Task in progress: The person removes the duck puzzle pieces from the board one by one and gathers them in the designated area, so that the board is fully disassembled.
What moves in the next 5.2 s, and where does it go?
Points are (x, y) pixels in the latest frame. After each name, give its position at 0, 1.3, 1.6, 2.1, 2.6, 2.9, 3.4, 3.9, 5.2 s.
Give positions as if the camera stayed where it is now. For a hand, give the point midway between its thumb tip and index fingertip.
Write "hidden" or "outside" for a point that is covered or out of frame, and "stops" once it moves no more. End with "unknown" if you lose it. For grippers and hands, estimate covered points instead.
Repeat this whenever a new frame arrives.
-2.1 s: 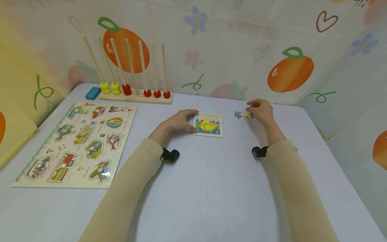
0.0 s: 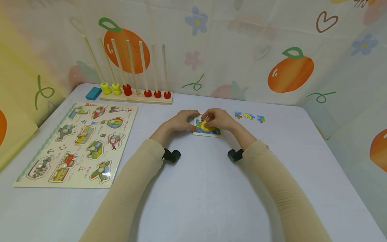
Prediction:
blue, yellow and orange duck puzzle edge piece: (200, 122) (201, 122) (200, 122) (201, 122) (201, 120) (204, 116) (216, 112) (228, 115) (239, 124)
right hand: (200, 122) (200, 123) (200, 122) (200, 120) (200, 118) (203, 115) (216, 112) (227, 114) (237, 122)

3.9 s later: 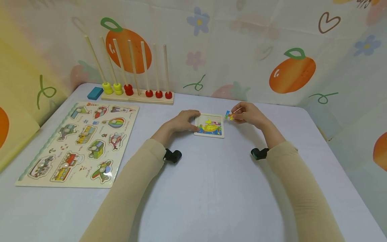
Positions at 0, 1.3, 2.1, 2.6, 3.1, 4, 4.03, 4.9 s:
blue, yellow and orange duck puzzle edge piece: (229, 116) (240, 124) stops
right hand: (229, 114) (239, 123) (238, 123) (237, 118) (227, 115) (209, 121) (208, 121) (207, 125)

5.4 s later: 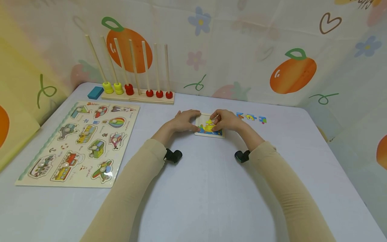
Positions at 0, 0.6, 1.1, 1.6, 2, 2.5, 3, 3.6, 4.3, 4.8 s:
yellow duck body puzzle piece: (210, 124) (210, 123) (210, 123) (210, 122) (211, 120) (220, 114) (233, 114) (246, 119) (252, 125) (252, 126)
right hand: (207, 124) (208, 124) (207, 123) (207, 119) (208, 117) (217, 110) (231, 109) (244, 115) (248, 121) (248, 123)

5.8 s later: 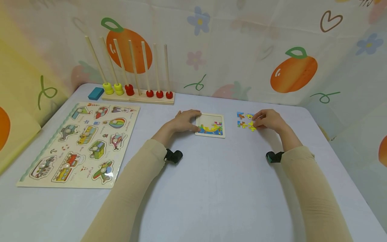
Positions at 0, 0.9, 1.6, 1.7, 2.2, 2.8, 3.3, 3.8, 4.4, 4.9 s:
right hand: (249, 122) (235, 117) (219, 121) (217, 121) (213, 125) stops

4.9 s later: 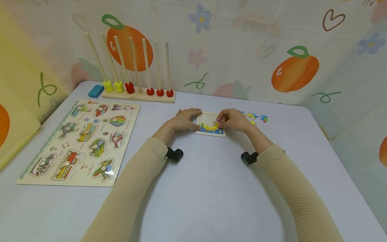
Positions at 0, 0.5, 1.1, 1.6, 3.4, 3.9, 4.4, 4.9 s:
pink and yellow duck tail puzzle piece: (218, 122) (218, 120) (228, 114) (246, 112) (265, 126) stops
right hand: (214, 123) (214, 122) (223, 114) (241, 109) (262, 126) (261, 126) (262, 120) (251, 114)

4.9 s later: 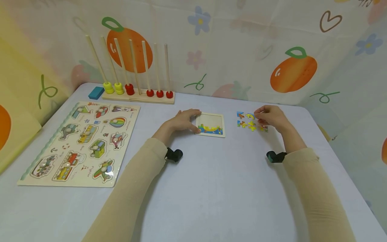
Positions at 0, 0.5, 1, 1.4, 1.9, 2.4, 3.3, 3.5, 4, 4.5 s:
right hand: (250, 115) (232, 116) (215, 118) (206, 122) (202, 126) (201, 128) (201, 128) (201, 128) (201, 126) (202, 123)

